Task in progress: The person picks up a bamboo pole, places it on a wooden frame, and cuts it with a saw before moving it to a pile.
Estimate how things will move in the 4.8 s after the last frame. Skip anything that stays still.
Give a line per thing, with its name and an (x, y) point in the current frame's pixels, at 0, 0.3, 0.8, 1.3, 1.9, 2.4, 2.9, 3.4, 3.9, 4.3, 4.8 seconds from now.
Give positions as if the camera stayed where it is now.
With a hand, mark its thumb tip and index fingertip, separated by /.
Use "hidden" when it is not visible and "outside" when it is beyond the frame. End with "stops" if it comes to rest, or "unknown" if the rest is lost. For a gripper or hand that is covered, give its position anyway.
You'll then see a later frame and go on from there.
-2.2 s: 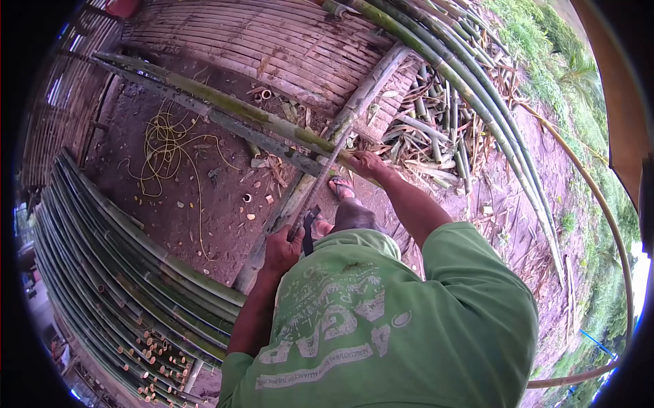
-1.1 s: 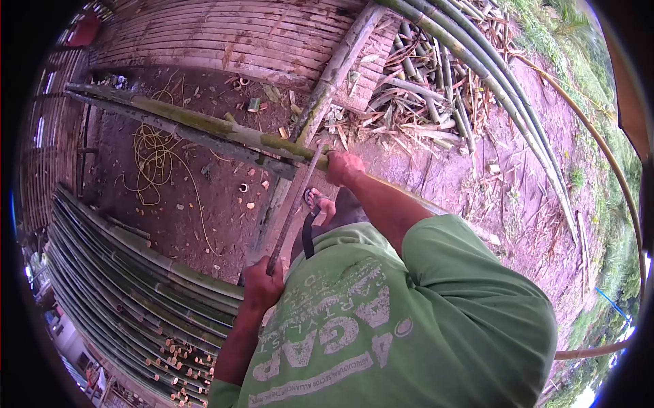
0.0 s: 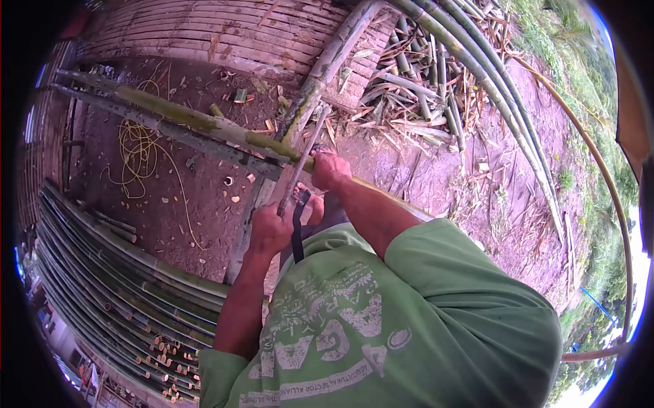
hacksaw: (305, 158) (291, 185) (303, 164) (295, 178) (287, 206) (289, 197) (284, 206) (283, 223) (303, 163) (287, 203) (292, 188)
mossy green bamboo pole: (196, 120) (197, 118) (191, 119) (186, 118) (191, 121) (190, 121) (186, 124) (187, 126) (189, 135) stops
left hand: (287, 211)/(281, 220) (272, 240)/(267, 248) (288, 212)/(284, 215) (282, 222)/(278, 227) (274, 255)/(269, 255) (277, 244)/(273, 242) (273, 260)/(264, 261) (269, 271)/(263, 266) (294, 194)/(291, 193) (274, 249)/(267, 250) (281, 234)/(274, 236)
right hand: (323, 174)/(321, 167) (324, 172)/(322, 163) (322, 174)/(322, 166) (317, 167)/(320, 161) (317, 176)/(316, 165) (318, 174)/(318, 167) (310, 178)/(315, 168) (311, 180)/(316, 171) (305, 187)/(313, 174) (301, 193)/(312, 179) (306, 193)/(314, 179)

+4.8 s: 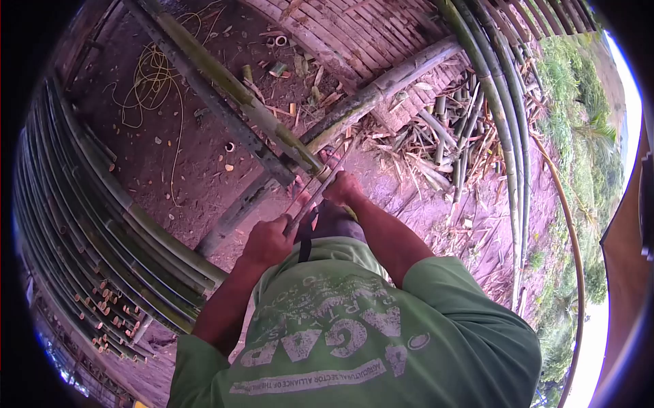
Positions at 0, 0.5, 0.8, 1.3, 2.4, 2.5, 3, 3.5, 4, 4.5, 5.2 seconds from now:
hacksaw: (324, 186) (320, 186) (289, 221) (302, 210) (294, 315) (294, 313) (275, 327) (292, 316) (296, 313) (299, 310) (292, 286)
mossy green bamboo pole: (231, 87) (207, 49) (207, 49) (207, 49) (124, 135) (151, 105) (141, 114) (119, 151) (105, 242) (83, 296) hidden
thin pale bamboo section: hidden (369, 195) (515, 231) hidden hidden hidden hidden hidden hidden hidden hidden
left hand: (297, 228)/(287, 227) (300, 215)/(294, 215) (274, 241)/(261, 240) (289, 245)/(276, 250) (300, 330)/(303, 334) (303, 328)/(304, 332) (285, 338)/(288, 340) (301, 325)/(301, 328) (319, 324)/(319, 327) (309, 318)/(313, 322) (305, 284)/(299, 294)
right hand: (327, 193)/(336, 183) (363, 203)/(367, 192) (473, 182)/(472, 176) (518, 144)/(526, 126) (223, 270)/(227, 240) (255, 238)/(261, 209) (265, 242)/(269, 209) (274, 237)/(271, 207) (221, 320)/(206, 291) (269, 287)/(253, 269) (461, 155)/(472, 146)

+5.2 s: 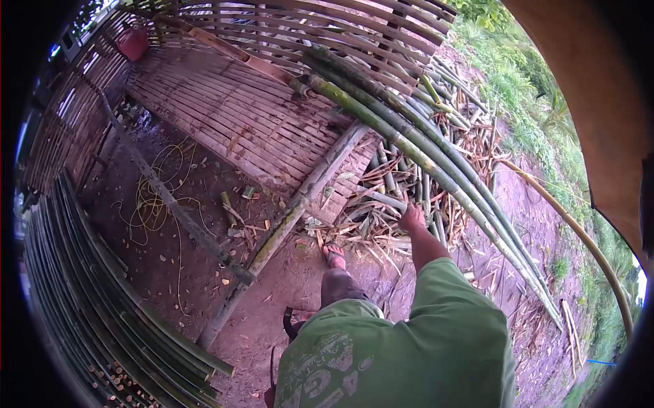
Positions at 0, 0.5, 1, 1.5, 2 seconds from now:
hacksaw: (273, 365) (212, 364) (222, 285) (217, 284) (207, 283)
green bamboo pole with pale tapering end: (429, 166) (410, 151) (380, 192) (294, 229) (176, 176)
left hand: (283, 363)/(282, 372) outside (234, 313)/(232, 326) (222, 315)/(221, 323) (208, 308)/(207, 313)
right hand: (400, 220)/(409, 207) (419, 164)/(424, 151) (393, 209)/(397, 195) (309, 250)/(312, 230) (146, 133)/(145, 116)

